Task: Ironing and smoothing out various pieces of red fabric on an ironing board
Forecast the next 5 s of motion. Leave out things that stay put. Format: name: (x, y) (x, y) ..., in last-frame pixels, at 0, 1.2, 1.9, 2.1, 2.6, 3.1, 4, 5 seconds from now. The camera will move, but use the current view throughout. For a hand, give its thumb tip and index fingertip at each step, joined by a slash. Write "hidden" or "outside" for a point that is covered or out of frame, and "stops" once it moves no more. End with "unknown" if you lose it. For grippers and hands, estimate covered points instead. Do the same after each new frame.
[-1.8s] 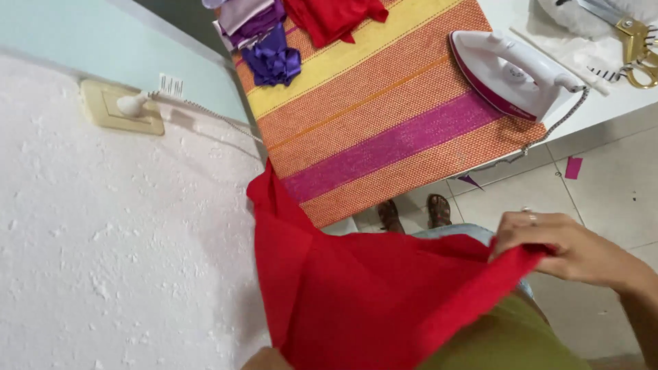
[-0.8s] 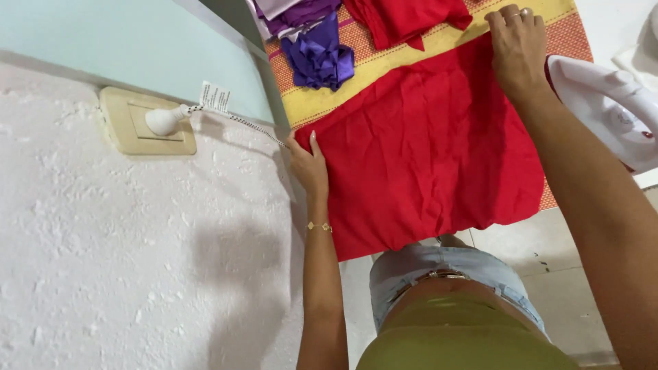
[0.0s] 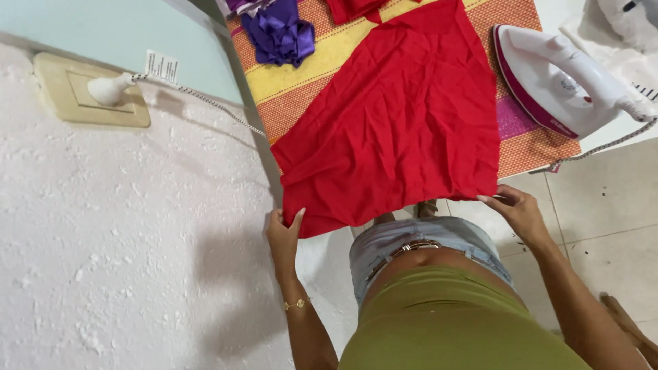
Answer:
red fabric panel: (401, 128) (421, 127) (410, 135) stops
white and magenta iron: (560, 80) (562, 77) (299, 165) (297, 164) (298, 170) (311, 146) (329, 137) (354, 106)
left hand: (304, 210)/(289, 215) (301, 159)/(292, 165) (285, 172)/(263, 162) (293, 177)/(279, 161) (287, 181)/(268, 166) (302, 160)/(294, 135) (325, 142)/(302, 125) (325, 143)/(303, 125)
right hand: (480, 200)/(486, 197) (563, 69)/(591, 59) (322, 154)/(344, 151) (319, 151)/(342, 151) (319, 158)/(341, 156) (335, 128)/(359, 133) (355, 117)/(380, 127) (380, 90)/(405, 109)

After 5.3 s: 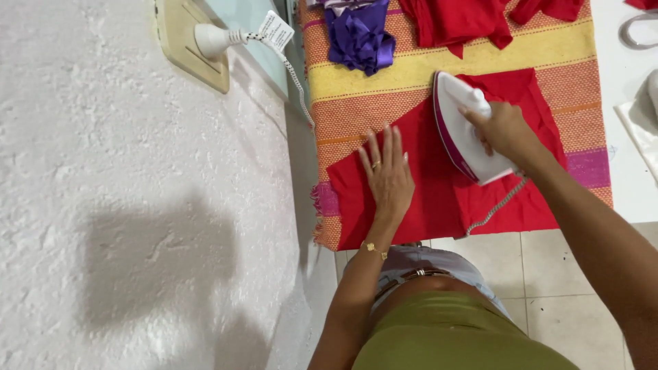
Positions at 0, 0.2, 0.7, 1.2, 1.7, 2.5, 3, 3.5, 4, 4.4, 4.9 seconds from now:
white and magenta iron: (471, 127) (477, 141) (487, 119) (505, 107) (508, 106) (522, 101) (533, 95) (537, 87) (528, 115) (559, 107) (560, 108)
left hand: (406, 152)/(398, 127) (428, 139)/(428, 113) (428, 140)/(425, 112) stops
right hand: (464, 114)/(479, 136) (470, 126)/(488, 151) (478, 103)/(494, 136) (496, 89)/(510, 120) (501, 84)/(511, 108) (518, 82)/(528, 102) (529, 68)/(541, 99) (534, 60)/(547, 89) (528, 93)/(539, 122) (557, 83)/(564, 116) (558, 87)/(564, 116)

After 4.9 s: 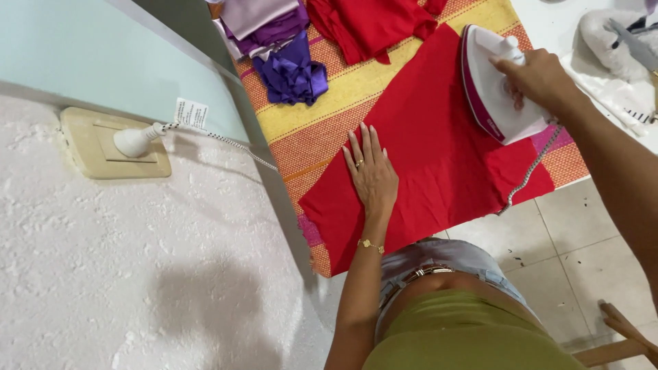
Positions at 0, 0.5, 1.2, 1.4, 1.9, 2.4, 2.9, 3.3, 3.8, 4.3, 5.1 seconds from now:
white and magenta iron: (502, 84) (515, 120) (515, 139) (509, 138) (479, 156) (474, 155) (456, 148) (424, 171) (416, 214) (405, 182) (405, 116)
left hand: (384, 152)/(371, 128) (398, 157)/(384, 134) (384, 179)/(367, 160) (340, 229)/(313, 220) (345, 234)/(327, 239) (332, 215)/(323, 225) (317, 217)/(313, 222) (315, 219)/(312, 222) (312, 220)/(309, 222) (315, 220)/(305, 219) (364, 173)/(344, 154)
right hand: (492, 67)/(508, 90) (505, 104)/(520, 138) (511, 119)/(531, 147) (502, 131)/(518, 148) (469, 155)/(490, 161) (464, 149)/(489, 162) (447, 153)/(470, 157) (415, 176)/(433, 176) (414, 218)/(424, 205) (393, 185)/(410, 178) (391, 100)/(412, 108)

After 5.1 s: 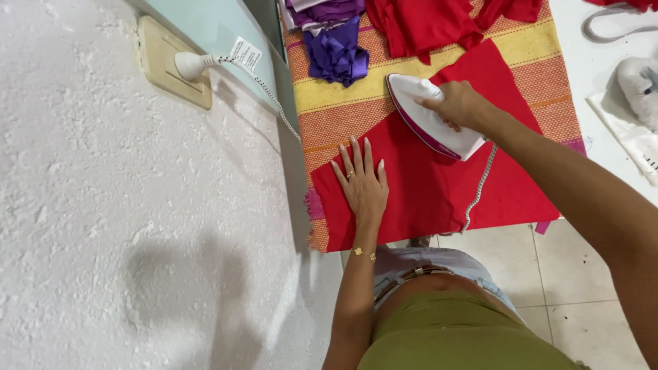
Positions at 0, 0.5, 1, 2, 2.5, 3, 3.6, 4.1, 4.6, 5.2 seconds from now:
red fabric panel: (447, 168) (447, 168) (447, 168) (450, 171) (472, 234) (408, 236) (409, 169) (403, 160) (388, 161) (388, 161)
white and magenta iron: (433, 116) (423, 178) (508, 191) (602, 154) (602, 154) (602, 154) (602, 154) (602, 154) (505, 177) (399, 201)
left hand: (382, 160)/(368, 138) (361, 165)/(350, 144) (431, 180)/(423, 154) (519, 175)/(527, 158) (414, 197)/(405, 183) (299, 106)/(294, 103) (363, 76)/(358, 74) (433, 191)/(431, 164) (354, 196)/(341, 175) (338, 199)/(327, 178)
right hand: (424, 98)/(441, 110) (413, 173)/(433, 182) (498, 186)/(510, 209) (542, 192)/(578, 153) (520, 226)/(519, 213) (551, 239)/(544, 230) (545, 230)/(552, 219) (601, 138)/(641, 141) unknown

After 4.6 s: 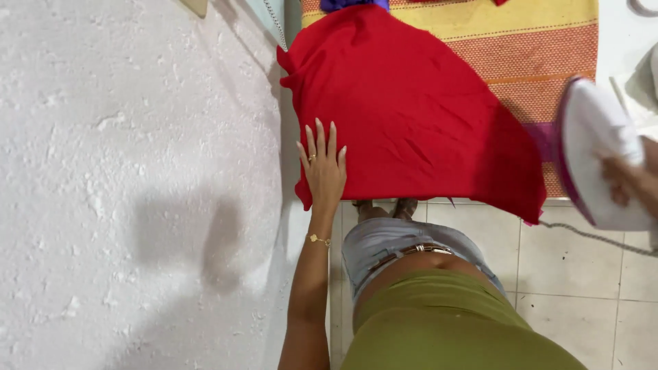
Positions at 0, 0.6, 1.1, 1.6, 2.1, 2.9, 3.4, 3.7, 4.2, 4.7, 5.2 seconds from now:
white and magenta iron: (504, 149) (395, 158) (408, 156) (418, 143) (429, 119) (452, 127) (475, 113) (449, 126) (428, 97) (399, 136) (392, 172)
left hand: (348, 147)/(338, 123) (331, 147)/(323, 123) (330, 149)/(322, 124) (372, 130)/(361, 103) (371, 130)/(361, 103) (370, 131)/(360, 103) (370, 131)/(359, 103) (369, 132)/(358, 103) (369, 133)/(356, 105) (344, 130)/(334, 104) (332, 129)/(327, 105)

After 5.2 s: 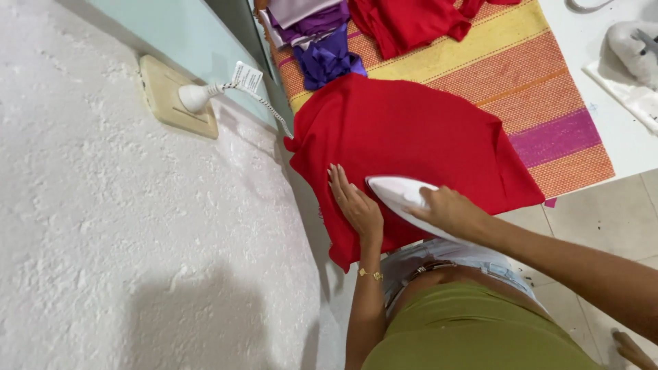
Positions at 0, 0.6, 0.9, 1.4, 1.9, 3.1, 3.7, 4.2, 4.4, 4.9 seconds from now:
red fabric panel: (406, 156) (406, 156) (406, 156) (406, 156) (406, 156) (416, 175) (504, 184) (647, 164) (580, 136) (603, 176)
white and magenta iron: (416, 206) (504, 146) (505, 140) (397, 219) (425, 207) (586, 124) stops
left hand: (351, 186)/(339, 166) (353, 186)/(341, 166) (352, 188)/(341, 169) (307, 218)/(300, 203) (325, 211)/(327, 215) (342, 266)/(335, 261) (278, 221)/(270, 198) (267, 261)/(208, 217) (293, 107)/(301, 116) (510, 105)/(507, 84)
right hand: (406, 206)/(423, 196) (492, 130)/(506, 159) (495, 117)/(513, 143) (385, 228)/(403, 219) (414, 204)/(434, 200) (459, 121)/(463, 124) (634, 1)/(616, 6) outside outside (514, 153)/(522, 47)

